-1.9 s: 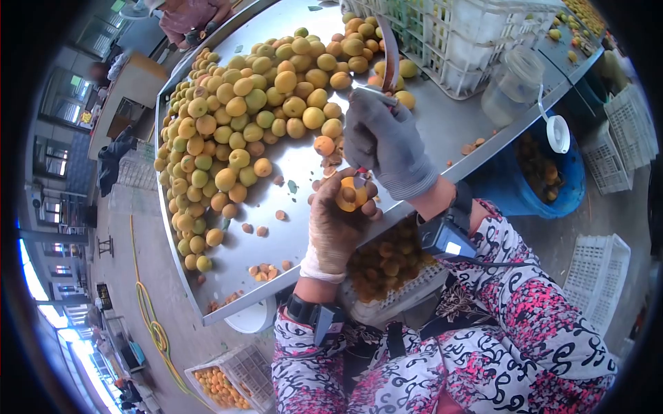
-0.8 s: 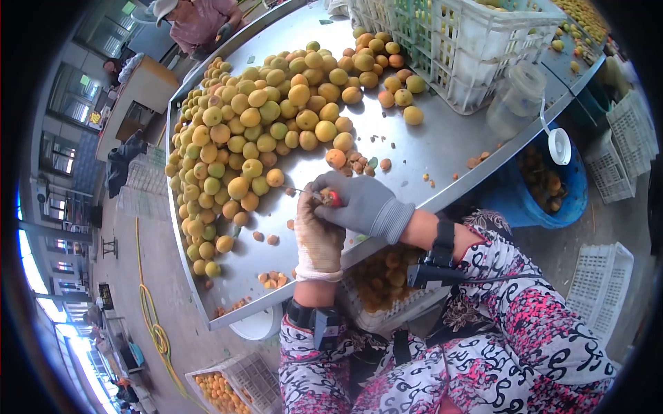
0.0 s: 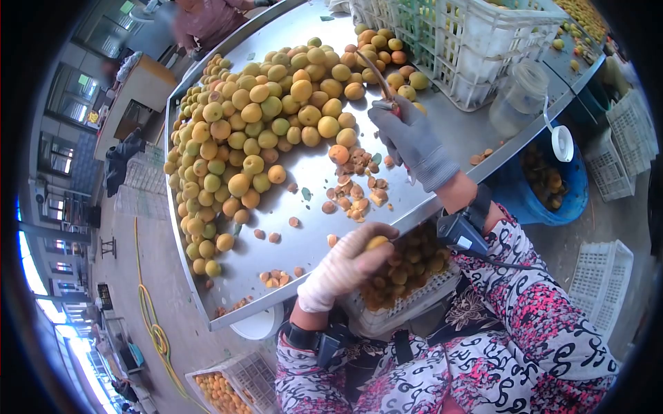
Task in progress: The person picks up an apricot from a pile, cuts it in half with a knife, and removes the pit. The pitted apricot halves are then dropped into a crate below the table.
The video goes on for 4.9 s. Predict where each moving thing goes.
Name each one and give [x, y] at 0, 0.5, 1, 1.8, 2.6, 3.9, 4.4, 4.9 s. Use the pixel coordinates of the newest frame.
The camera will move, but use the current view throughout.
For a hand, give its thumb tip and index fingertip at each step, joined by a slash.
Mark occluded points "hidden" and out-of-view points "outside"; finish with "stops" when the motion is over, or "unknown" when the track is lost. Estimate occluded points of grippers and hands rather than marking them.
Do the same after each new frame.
curved knife with red handle: [392, 102] [400, 102] [458, 74] [487, 82] [371, 135] [336, 185] [333, 183] [334, 178]
yellow apricot: hidden hidden hidden [371, 48] [320, 174] [300, 168] [298, 172] [305, 169]
left hand: [389, 248]/[392, 234] [326, 225]/[311, 198] [352, 157]/[343, 131] [386, 62]/[375, 45] [322, 183]/[313, 149] [299, 168]/[319, 158] [291, 173]/[314, 161] [312, 175]/[319, 159]
right hand: [370, 111]/[373, 112] [376, 102]/[378, 108] [442, 70]/[436, 78] [474, 78]/[466, 85] [364, 142]/[356, 143] [334, 201]/[339, 195] [330, 200]/[330, 198] [332, 191]/[335, 192]

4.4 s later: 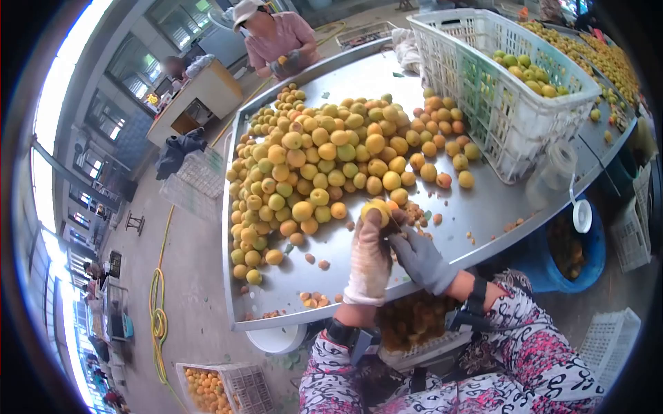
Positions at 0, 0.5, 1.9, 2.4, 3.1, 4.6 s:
curved knife with red handle: [396, 228] [397, 224] [388, 235] [411, 216] [420, 204] [469, 191]
yellow apricot: [375, 213] [380, 212] [372, 217] [402, 240] [385, 230] [423, 245]
left hand: [371, 213]/[388, 207] [387, 217]/[391, 207] [355, 208]/[373, 201] [420, 246]/[394, 214] [363, 215]/[387, 217] [414, 228]/[428, 231]
right hand: [391, 240]/[389, 239] [395, 233]/[394, 235] [382, 249]/[383, 241] [402, 221]/[394, 230] [412, 206]/[404, 218] [446, 181]/[442, 196]

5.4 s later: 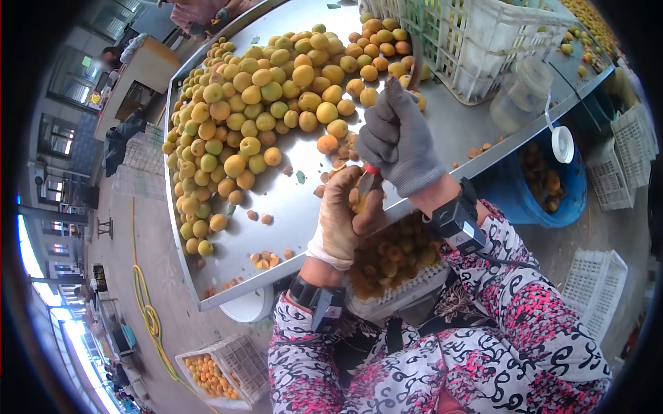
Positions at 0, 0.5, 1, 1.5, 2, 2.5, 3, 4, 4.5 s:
curved knife with red handle: [399, 101] [322, 193] [344, 148] [363, 109] [350, 135] [340, 143] [329, 153] [329, 154] [332, 157]
yellow apricot: [359, 200] [339, 206] [317, 212] hidden hidden hidden hidden hidden hidden
orange-red apricot: [327, 144] [327, 144] [327, 144] [329, 144] [298, 173] [290, 167] [294, 166] [307, 171] [314, 171]
left hand: [351, 172]/[369, 184] [318, 173]/[332, 166] [306, 191]/[326, 187] [332, 144]/[317, 133] [276, 160]/[310, 155] [263, 160]/[296, 150] [269, 160]/[304, 151] [286, 163]/[317, 160] [293, 163]/[321, 163]
right hand: [391, 79]/[398, 122] [332, 201]/[331, 179] [332, 164]/[340, 150] [352, 117]/[352, 116] [338, 145]/[340, 154] [330, 152]/[332, 161] [322, 160]/[324, 175] [321, 162]/[322, 167] [320, 163]/[328, 169]

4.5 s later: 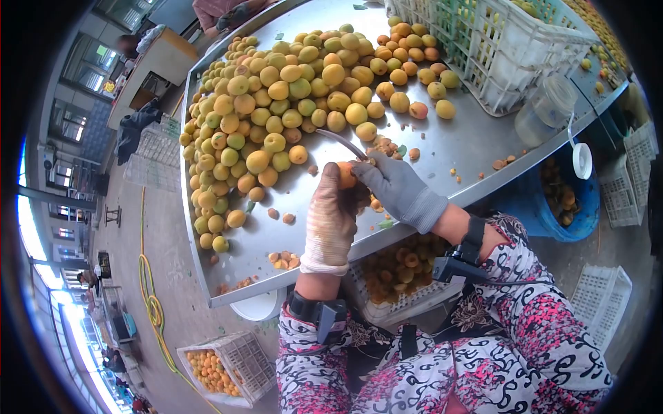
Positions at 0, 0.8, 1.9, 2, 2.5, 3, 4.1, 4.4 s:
curved knife with red handle: [368, 160] [361, 170] [352, 173] [354, 174] [352, 174] [350, 181] [382, 144] [382, 156]
orange-red apricot: [347, 174] [315, 161] [317, 155] [314, 161] [317, 158] [321, 157] [356, 178] [326, 201]
left hand: [328, 163]/[355, 166] [292, 164]/[318, 140] [304, 156]/[323, 143] [304, 158]/[312, 139] [322, 162]/[323, 144] [307, 154]/[334, 150] [337, 178]/[352, 160] [312, 188]/[345, 171]
right hand: [356, 166]/[361, 172] [353, 179]/[358, 173] [345, 184]/[351, 180] [345, 187]/[353, 186] [346, 186]/[353, 185] [338, 190]/[341, 172] [380, 154]/[363, 170] [382, 182]/[373, 178]

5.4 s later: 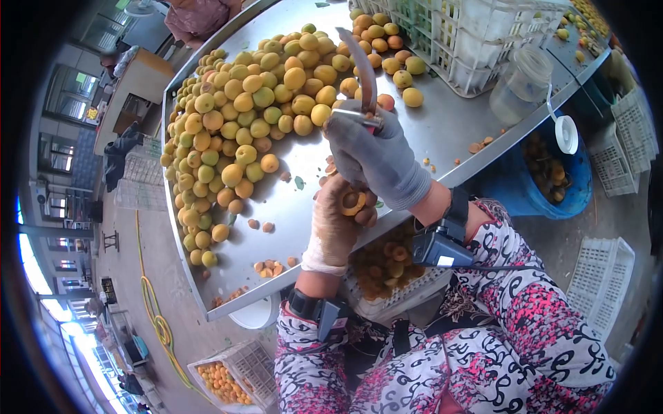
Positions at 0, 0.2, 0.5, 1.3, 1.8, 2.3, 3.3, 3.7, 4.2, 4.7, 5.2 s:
curved knife with red handle: [367, 117] [370, 111] [379, 104] [364, 111] [343, 120] [335, 137] [327, 161] [324, 167] [337, 138] [321, 183] [320, 185]
orange-red apricot: [352, 202] [355, 209] [351, 206] [284, 183] hidden hidden hidden hidden hidden hidden hidden
yellow-green apricot: [220, 233] [220, 233] [220, 233] [220, 233] [220, 233] [223, 216] [304, 186] [303, 188] [283, 174] [280, 173] [283, 166]
left hand: [343, 173]/[360, 180] [348, 178]/[362, 190] [343, 175]/[356, 188] [298, 177]/[284, 160] [275, 200]/[256, 182] [216, 215]/[221, 202] [284, 177]/[316, 167] [280, 173]/[310, 168] [282, 171]/[275, 150] [263, 174]/[283, 147] [269, 168]/[302, 149]
right hand: [329, 115]/[332, 133] [333, 111]/[337, 133] [363, 86]/[372, 126] [339, 116]/[334, 112] [335, 122]/[340, 143] [324, 148]/[323, 155] [319, 169]/[316, 172] [313, 177]/[322, 177] [325, 150]/[339, 147] [309, 197]/[315, 185] [307, 195]/[308, 183]

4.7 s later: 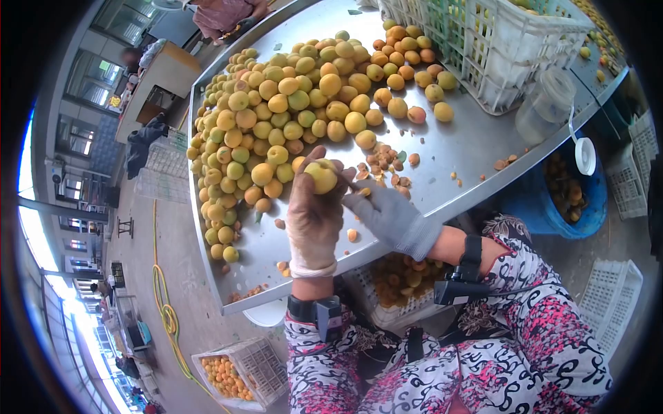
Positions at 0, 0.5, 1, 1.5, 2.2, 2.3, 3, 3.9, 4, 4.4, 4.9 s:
curved knife with red handle: [357, 189] [357, 191] [360, 181] [362, 176] [361, 184] [360, 181] [356, 189] [367, 161] [370, 161] [381, 159] [371, 239]
yellow-green apricot: [320, 177] [324, 170] [324, 166] [320, 165] [331, 172] [334, 171] [335, 181] [360, 193] [364, 194] [355, 181] [327, 194]
left hand: [304, 176]/[324, 151] [313, 171]/[343, 155] [313, 164]/[335, 144] [313, 167]/[322, 145] [319, 172]/[327, 156] [318, 169]/[330, 155] [319, 173]/[330, 162] [371, 202]/[354, 167] [375, 199]/[357, 165] [367, 184]/[356, 161] [304, 182]/[345, 175]
right hand: [346, 202]/[350, 191] [344, 200]/[344, 188] [348, 192]/[348, 178] [351, 189]/[353, 179] [347, 194]/[349, 183] [346, 192]/[347, 177] [344, 201]/[343, 199] [352, 182]/[359, 180] [361, 178]/[358, 180] [359, 166]/[361, 163] [363, 250]/[363, 238]

